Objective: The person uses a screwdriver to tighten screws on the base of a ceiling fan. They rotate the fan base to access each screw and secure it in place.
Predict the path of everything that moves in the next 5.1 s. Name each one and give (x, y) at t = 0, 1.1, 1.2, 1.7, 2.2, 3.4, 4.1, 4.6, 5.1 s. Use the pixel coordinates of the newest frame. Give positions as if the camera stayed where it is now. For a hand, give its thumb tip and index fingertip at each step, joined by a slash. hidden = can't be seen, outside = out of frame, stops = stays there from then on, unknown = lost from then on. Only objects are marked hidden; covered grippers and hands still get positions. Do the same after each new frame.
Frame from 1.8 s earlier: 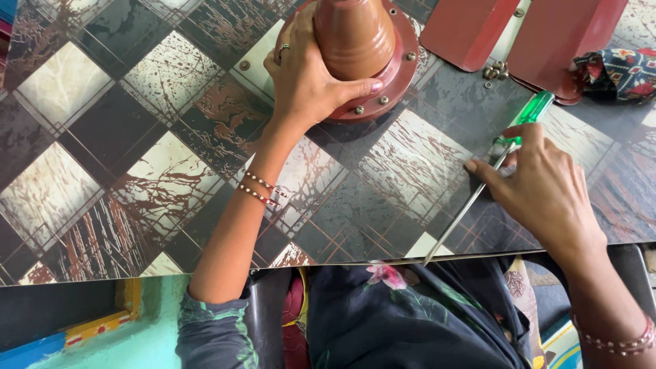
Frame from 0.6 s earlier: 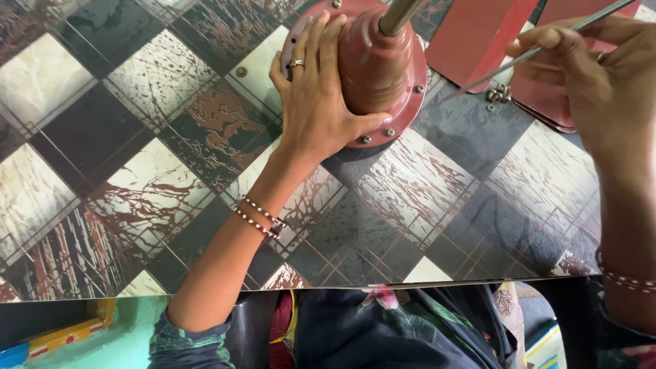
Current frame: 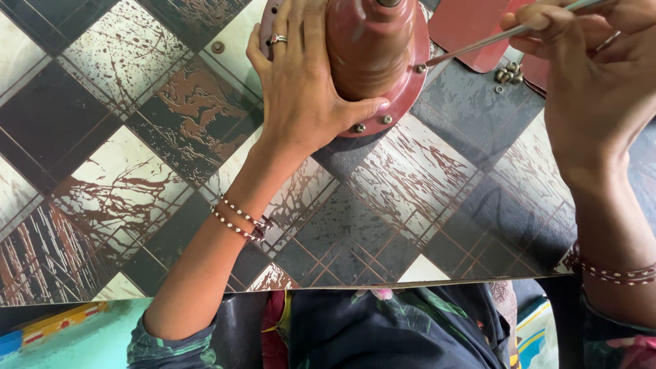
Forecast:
green-handled screwdriver: (559, 14) (549, 21) (549, 21) (534, 19) (538, 14) (540, 18) (563, 23) (545, 17) (527, 13)
left hand: (387, 103)/outside (386, 103)/outside (387, 103)/outside (384, 101)/outside (385, 99)/outside (384, 100)/outside (385, 94)/outside (379, 100)/outside (375, 88)/outside
right hand: (567, 23)/(534, 30) (536, 31)/(525, 36) (535, 30)/(525, 35) (528, 32)/(533, 26) (545, 23)/(521, 34) (522, 16)/outside (456, 51)/(465, 52) (448, 60)/(456, 51) (428, 73)/(433, 63)

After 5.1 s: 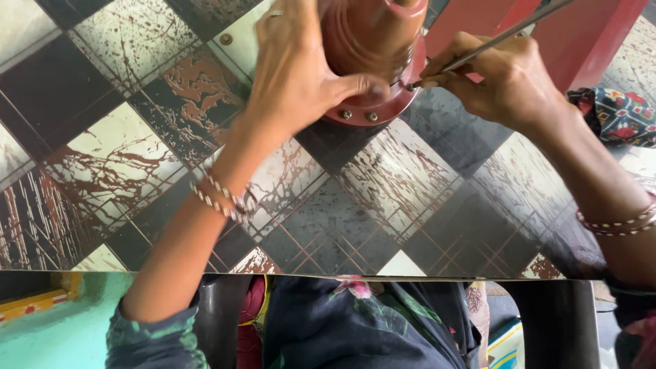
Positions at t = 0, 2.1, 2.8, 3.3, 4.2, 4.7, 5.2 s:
green-handled screwdriver: (523, 26) (456, 29) (492, 18) (488, 46) (477, 39) (481, 58) (472, 57)
reddish-brown ceiling fan base: (359, 49) (338, 37) (338, 37) (372, 33) (359, 41) stops
right hand: (430, 77)/(435, 68) (443, 61)/(439, 28) (505, 43)/(512, 53) (549, 21)/(522, 30) (474, 40)/(462, 58) (501, 62)/(513, 42) (524, 46)/(499, 55)

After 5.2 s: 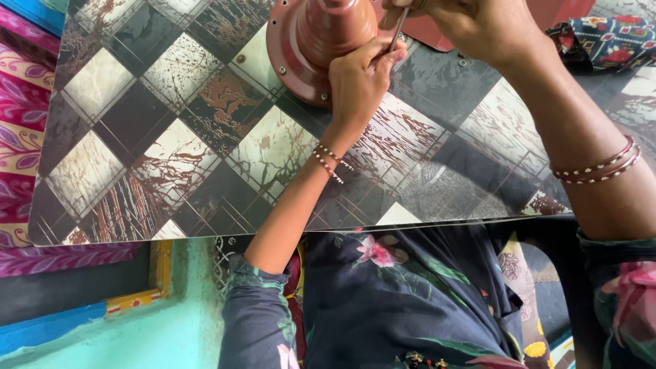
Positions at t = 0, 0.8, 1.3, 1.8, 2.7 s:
green-handled screwdriver: (402, 18) (412, 23) (388, 31) (392, 25) (389, 25)
left hand: (397, 47)/(402, 40) (400, 50)/(408, 43) (387, 52)/(389, 41) (376, 62)/(370, 62) (380, 63)/(376, 59)
right hand: outside/(405, 6) outside/(423, 1) unknown

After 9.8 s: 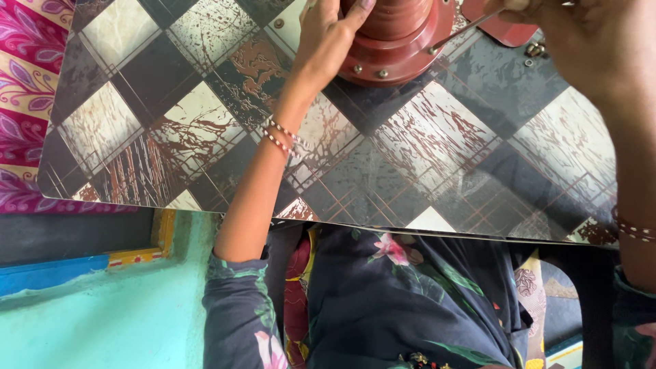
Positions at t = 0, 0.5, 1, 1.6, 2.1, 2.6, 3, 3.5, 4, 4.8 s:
green-handled screwdriver: (487, 17) outside outside outside outside outside outside outside outside outside
reddish-brown ceiling fan base: (388, 18) (384, 16) (378, 23) (372, 22) (371, 26) (373, 24) (348, 16) (338, 2) stops
right hand: outside/(531, 17) outside/(537, 2) outside/(504, 21) outside/(508, 20) outside/(483, 14) outside outside outside (407, 57)/(406, 46) (427, 56)/(428, 34)

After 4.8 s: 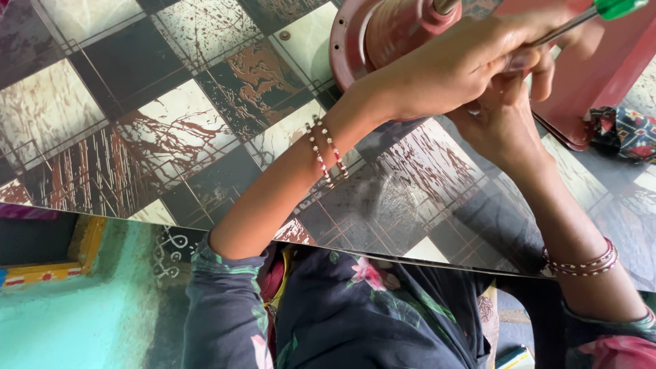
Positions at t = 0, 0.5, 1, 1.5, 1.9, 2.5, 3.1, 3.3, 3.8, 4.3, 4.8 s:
green-handled screwdriver: (554, 34) (526, 51) (497, 51) (513, 89) (568, 62) (629, 130) (441, 175) (452, 177) stops
reddish-brown ceiling fan base: (398, 43) (398, 43) (398, 43) (398, 43) (398, 43) (416, 41) (421, 44) (419, 49) (424, 49) (419, 52) (429, 50)
left hand: (529, 64)/(565, 28) (511, 74)/(521, 51) (478, 75)/(488, 55) (471, 112)/(472, 88) (452, 76)/(479, 63) (412, 88)/(465, 65) (419, 91)/(469, 66) (426, 91)/(466, 66) (440, 132)/(422, 17) (431, 130)/(430, 13) (444, 133)/(427, 19)
right hand: (451, 106)/(456, 87) (460, 108)/(460, 90) (447, 105)/(450, 100) (451, 121)/(458, 114) (457, 100)/(455, 90) (527, 112)/(528, 106) (516, 147)/(504, 134) (514, 146)/(492, 129) (455, 107)/(470, 92) (458, 197)/(450, 169) (454, 110)/(469, 98)

